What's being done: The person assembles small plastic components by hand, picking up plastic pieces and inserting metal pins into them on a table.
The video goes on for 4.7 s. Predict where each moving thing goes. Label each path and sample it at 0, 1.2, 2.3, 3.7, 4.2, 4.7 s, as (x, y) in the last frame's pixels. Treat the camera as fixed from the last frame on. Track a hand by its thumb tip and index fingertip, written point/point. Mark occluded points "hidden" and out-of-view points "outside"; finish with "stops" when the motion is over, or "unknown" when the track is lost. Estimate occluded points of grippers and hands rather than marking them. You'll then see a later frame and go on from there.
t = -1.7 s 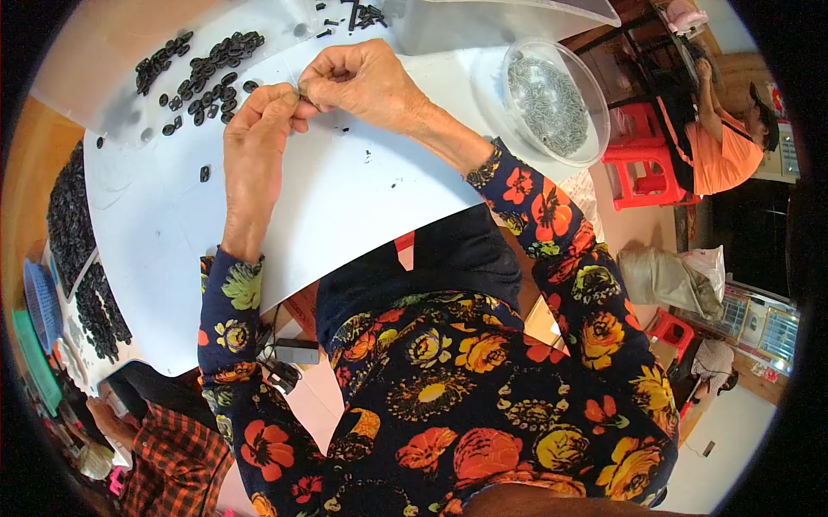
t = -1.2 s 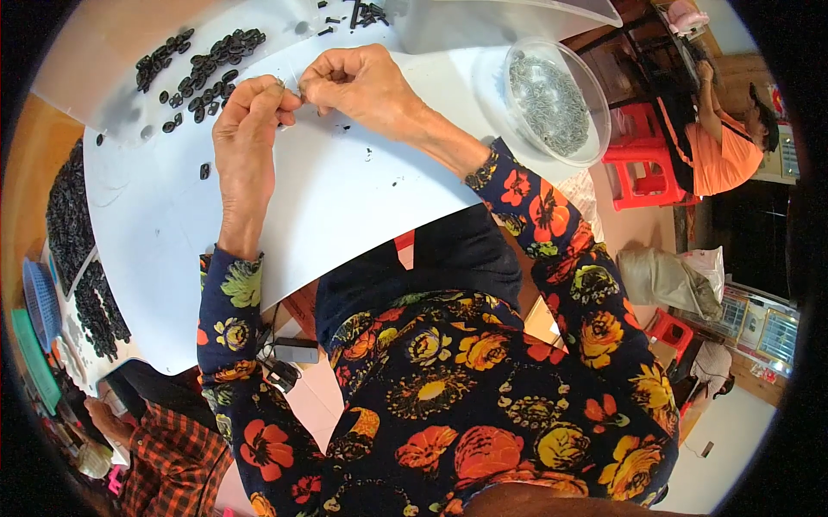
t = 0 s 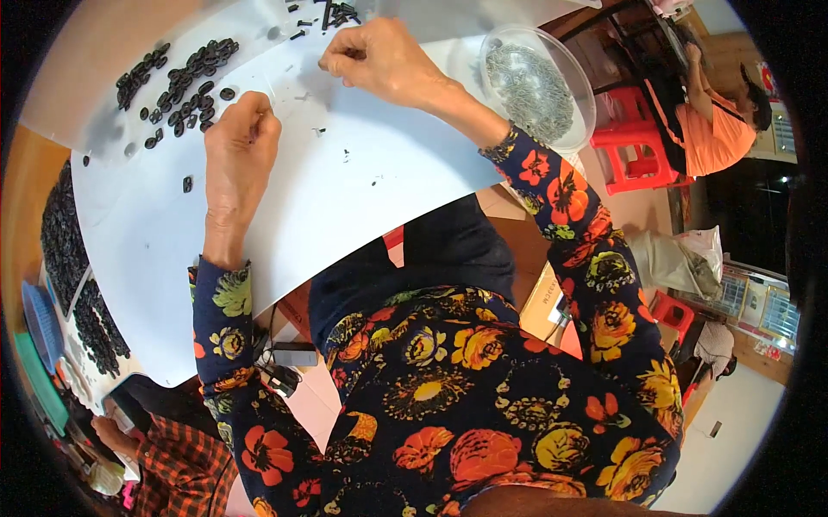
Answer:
black plastic insert with holes: hidden (258, 120) hidden (284, 109) (275, 109) (270, 106)
left hand: (266, 116)/(267, 114) (368, 173)/(365, 168) (352, 156)/(351, 152) (271, 108)/(282, 103) (264, 110)/(273, 108) (260, 108)/(270, 106)
right hand: (330, 62)/(333, 63) (267, 115)/(258, 105) (264, 118)/(262, 108) (287, 96)/(295, 103) (273, 75)/(281, 73) (288, 68)/(288, 68)

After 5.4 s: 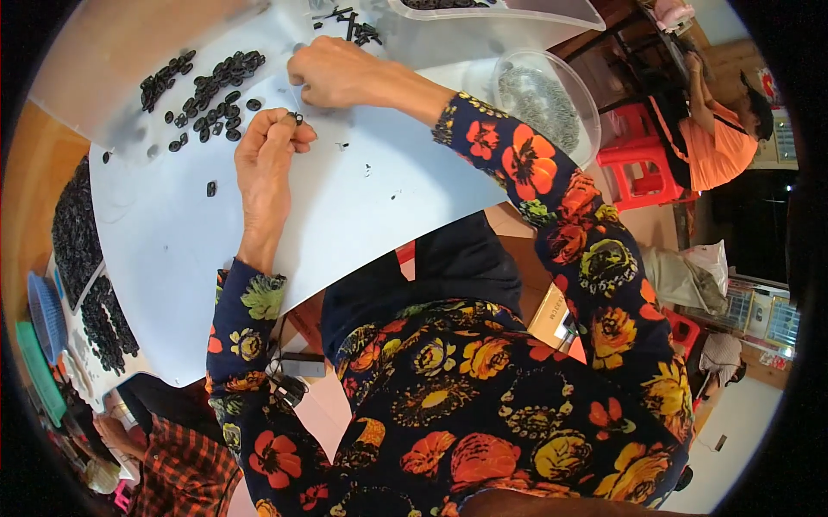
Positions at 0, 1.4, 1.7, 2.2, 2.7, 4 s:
black plastic insert with holes: (296, 118) (307, 123) (306, 119) (306, 119) (310, 120) (313, 102)
left hand: (286, 119)/(294, 115) (299, 124)/(306, 122) (299, 120)/(307, 119) (300, 122)/(306, 117) (304, 124)/(308, 121) (250, 104)/(252, 95)
right hand: (315, 87)/(309, 82) (314, 114)/(300, 99) (312, 110)/(306, 110) (308, 100)/(313, 109) (309, 109)/(320, 119) (314, 98)/(313, 101)

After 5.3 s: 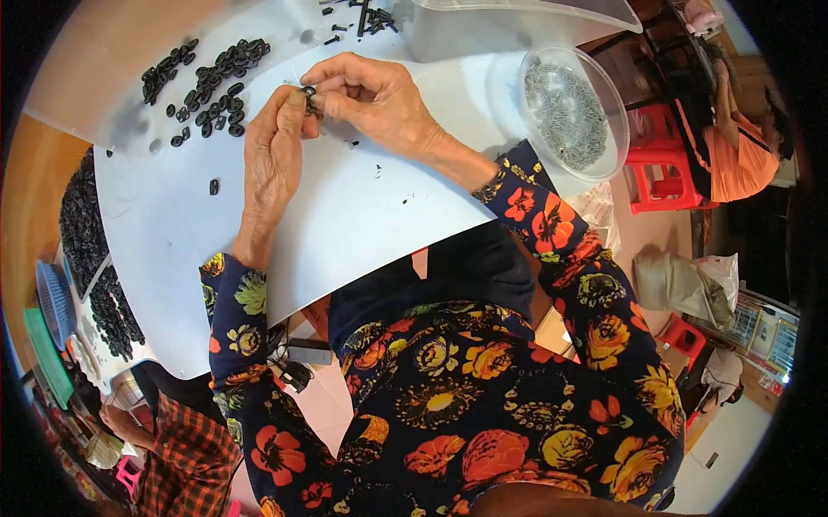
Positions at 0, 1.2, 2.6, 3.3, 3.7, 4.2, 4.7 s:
black oval plastic shell: (308, 92) (317, 107) hidden hidden hidden hidden hidden
left hand: (297, 91)/(311, 116) (300, 100)/(306, 126) (216, 98)/(240, 120) (242, 98)/(247, 104) (272, 119)/(276, 107) (274, 120)/(273, 114) (276, 115)/(272, 118)
right hand: (323, 103)/(308, 83) (316, 128)/(314, 98) (326, 60)/(324, 49) (304, 66)/(301, 65) (358, 79)/(357, 72) (323, 75)/(317, 67) (322, 92)/(309, 81)

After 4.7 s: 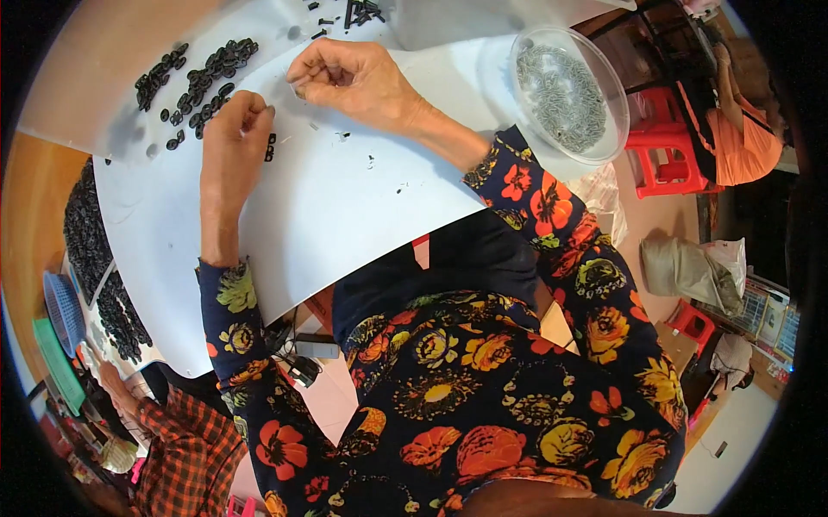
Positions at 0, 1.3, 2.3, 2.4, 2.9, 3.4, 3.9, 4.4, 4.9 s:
black plastic insert with holes: hidden (290, 100) (291, 101) (283, 99) (316, 65) (309, 82) (303, 85) (299, 103) (303, 98)
black oval plastic shell: hidden hidden hidden hidden hidden (230, 119) (230, 119) (259, 115) (264, 114)
left hand: (266, 116)/(262, 119) (283, 103)/(292, 105) (283, 105)/(290, 99) (276, 103)/(285, 95) (224, 128)/(226, 116) (201, 123)/(204, 111) (221, 118)/(223, 112) (261, 123)/(255, 115) (265, 117)/(263, 106)
right hand: (308, 90)/(294, 81) (304, 87)/(295, 83) (295, 93)/(296, 95) (290, 96)/(290, 98) (322, 62)/(318, 63) (314, 77)/(312, 78) (310, 83)/(305, 81) (307, 98)/(297, 90) (311, 89)/(298, 81)

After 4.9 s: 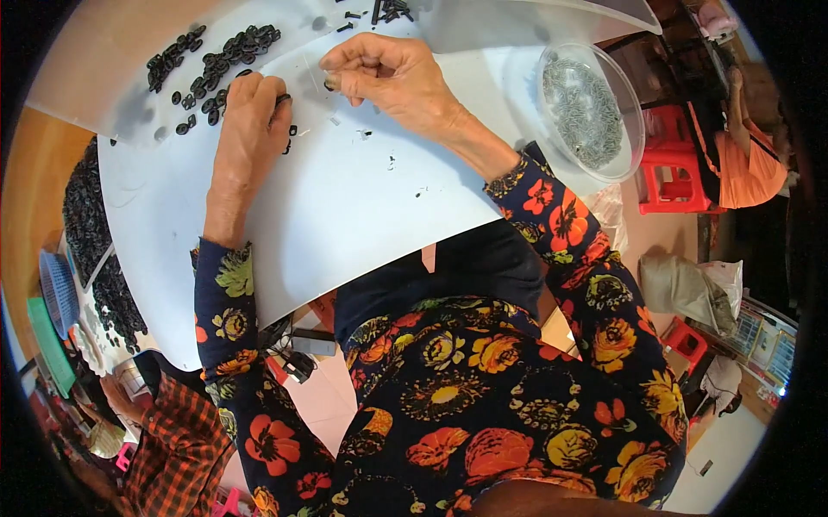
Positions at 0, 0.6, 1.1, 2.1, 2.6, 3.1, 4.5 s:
black plastic insert with holes: (329, 85) (326, 78) (319, 90) (313, 97) (314, 94) (312, 97) hidden
black oval plastic shell: (283, 100) (301, 84) (312, 89) (296, 83) (305, 84) (309, 84) (325, 96)
left hand: (284, 103)/(283, 91) (293, 88)/(303, 74) (301, 91)/(318, 82) (282, 87)/(289, 70) (295, 90)/(300, 72) (294, 85)/(315, 101) (309, 91)/(322, 116)
right hand: (338, 78)/(324, 68) (343, 71)/(324, 60) (325, 83)/(308, 75) (328, 94)/(312, 69) (327, 91)/(310, 69) (324, 95)/(308, 71) (323, 117)/(325, 92)

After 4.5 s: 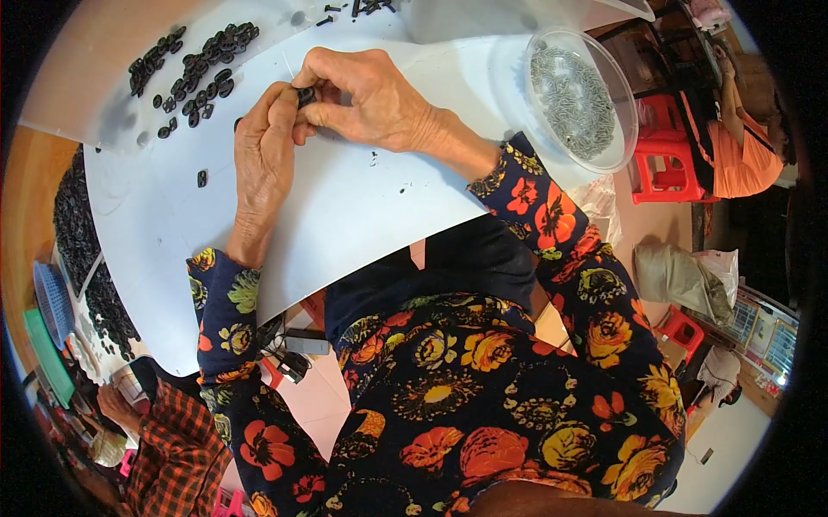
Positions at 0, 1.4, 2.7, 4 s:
black plastic insert with holes: (202, 178) (202, 178) (208, 189) (300, 106)
left hand: (289, 90)/(303, 114) (359, 149)/(358, 167) (379, 157)/(381, 162) (298, 111)/(314, 116)
right hand: (303, 116)/(305, 90) (268, 93)/(254, 89) (224, 174)/(219, 173) (318, 102)/(311, 98)

